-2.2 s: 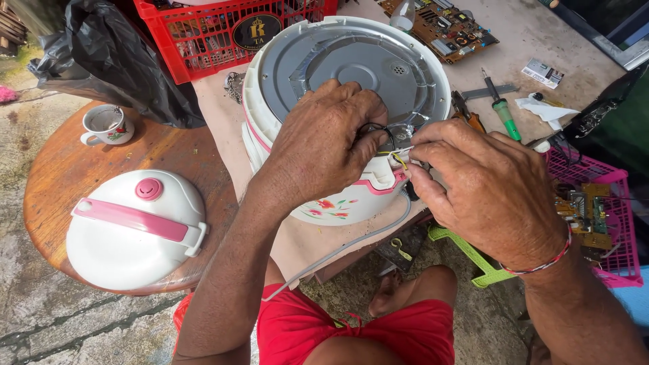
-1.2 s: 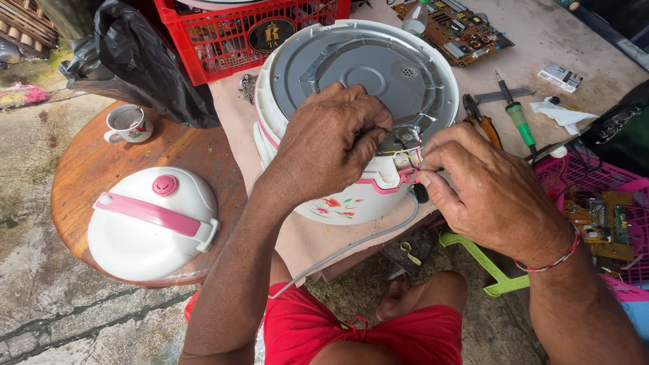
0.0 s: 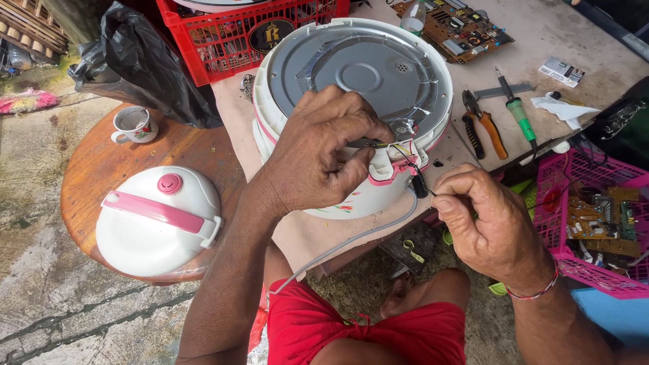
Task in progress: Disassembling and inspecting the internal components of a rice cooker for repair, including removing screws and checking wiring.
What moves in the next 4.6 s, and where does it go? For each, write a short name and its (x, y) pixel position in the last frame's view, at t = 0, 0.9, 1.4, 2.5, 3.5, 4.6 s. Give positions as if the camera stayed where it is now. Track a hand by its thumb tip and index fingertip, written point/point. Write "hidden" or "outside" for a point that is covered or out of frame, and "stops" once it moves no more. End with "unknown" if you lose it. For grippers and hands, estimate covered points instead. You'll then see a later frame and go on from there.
thin black wire: (414, 168) (423, 190) (429, 182) (386, 186) (391, 176) (391, 176)
left hand: (364, 158)/(393, 146) (410, 172)/(419, 164) (411, 162)/(399, 165) (381, 202)/(388, 190) (374, 196)/(370, 135) (406, 204)/(398, 121)
right hand: (443, 197)/(444, 193) (445, 203)/(445, 205) (456, 189)/(461, 188) (402, 154)/(410, 155) (433, 160)/(428, 144) (436, 131)/(409, 117)

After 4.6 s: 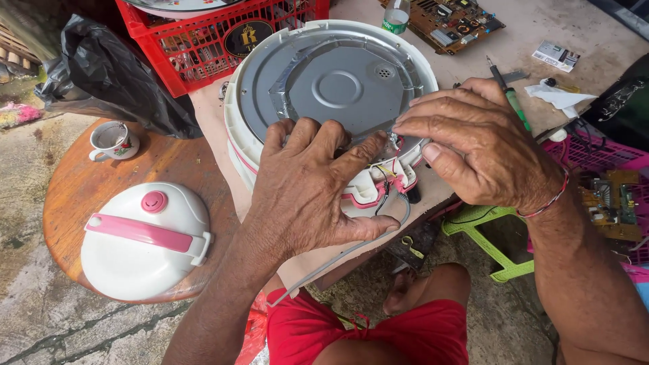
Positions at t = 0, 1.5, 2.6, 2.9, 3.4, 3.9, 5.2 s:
thin yellow wire: (381, 169) (381, 169) (381, 169) (381, 169) (381, 169) (381, 169) (396, 158)
left hand: (398, 231)/(386, 139) (417, 229)/(385, 141) (425, 224)/(382, 135) (425, 224)/(381, 133) (355, 197)/(366, 159) (355, 186)/(364, 152) (392, 162)/(382, 157)
right hand: (427, 147)/(397, 131) (455, 133)/(412, 121) (454, 106)/(413, 99) (440, 110)/(402, 114) (437, 200)/(431, 187) (403, 167)/(405, 168) (401, 323)/(396, 319)

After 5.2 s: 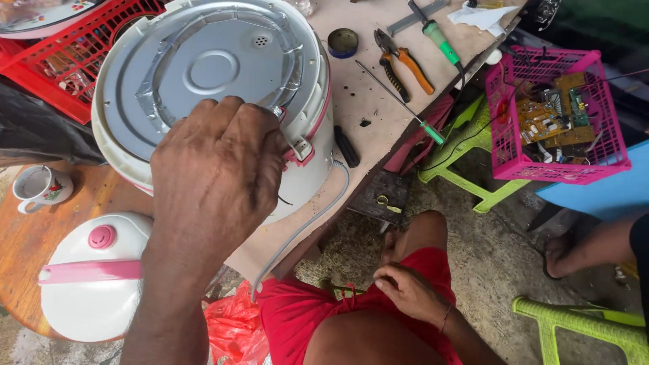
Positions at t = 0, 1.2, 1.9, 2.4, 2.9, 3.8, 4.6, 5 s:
thin yellow wire: (278, 133) hidden hidden hidden hidden hidden (249, 145) (253, 141)
left hand: (276, 138)/(262, 136) (254, 146)/(230, 124) (173, 187)/(178, 165) unknown
right hand: (377, 281)/(374, 279) (414, 261)/(408, 257) (456, 192)/(445, 194) (479, 319)/(505, 323) (484, 316)/(499, 314) (341, 141)/(338, 129) (281, 150)/(273, 135) (281, 152)/(270, 118)

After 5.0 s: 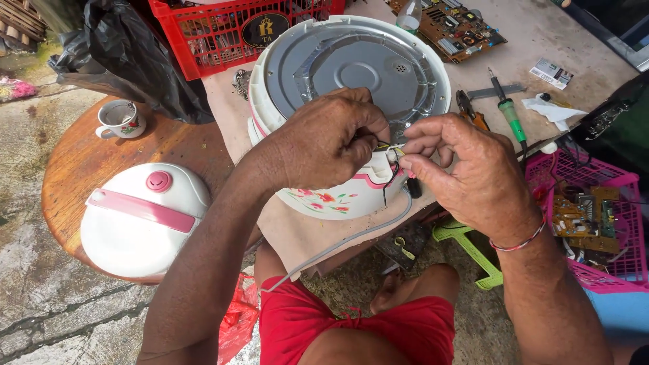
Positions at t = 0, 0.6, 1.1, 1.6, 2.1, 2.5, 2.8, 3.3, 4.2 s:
thin yellow wire: (392, 148) (393, 148) (387, 143) (382, 138) (383, 146) (385, 137) (386, 136) (385, 139) hidden
left hand: (362, 143)/(387, 144) (381, 143)/(373, 146) (383, 130)/(372, 144) (340, 145)/(372, 136) (346, 149)/(368, 140) (352, 149)/(369, 146) (360, 144)/(367, 150) (376, 131)/(371, 127) (358, 132)/(363, 136)
right hand: (404, 164)/(410, 134) (398, 160)/(400, 143) (398, 140)/(404, 148) (397, 137)/(388, 130) (396, 142)/(394, 143) (401, 132)/(403, 120) (396, 129)/(392, 124) (400, 132)/(391, 127) (397, 147)/(386, 147)

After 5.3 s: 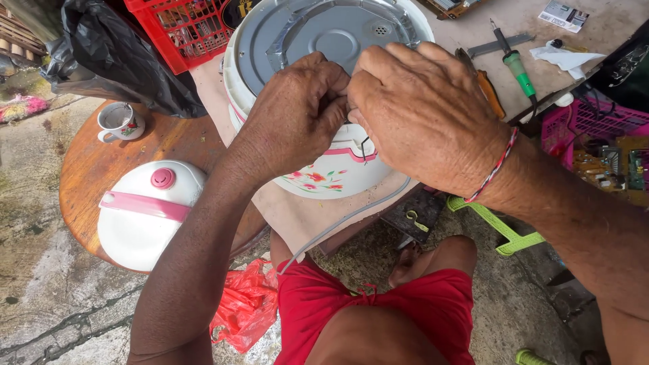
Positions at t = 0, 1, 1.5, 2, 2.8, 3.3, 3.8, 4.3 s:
thin black wire: (363, 145) (363, 145) (384, 139) (419, 160) (430, 148) (429, 153) stops
left hand: (336, 106)/(344, 102) (347, 110)/(375, 95) (340, 114)/(352, 120) (411, 146)/(395, 154) (404, 140)/(411, 142) (408, 149)/(410, 143) (417, 152)/(414, 156) (406, 147)/(416, 149)
right hand: (356, 105)/(374, 105) (397, 155)/(401, 150) (395, 150)/(398, 153) (431, 163)/(421, 161) (443, 143)/(438, 140) (427, 156)/(437, 148) (436, 156)/(438, 163) (447, 166)/(428, 164)

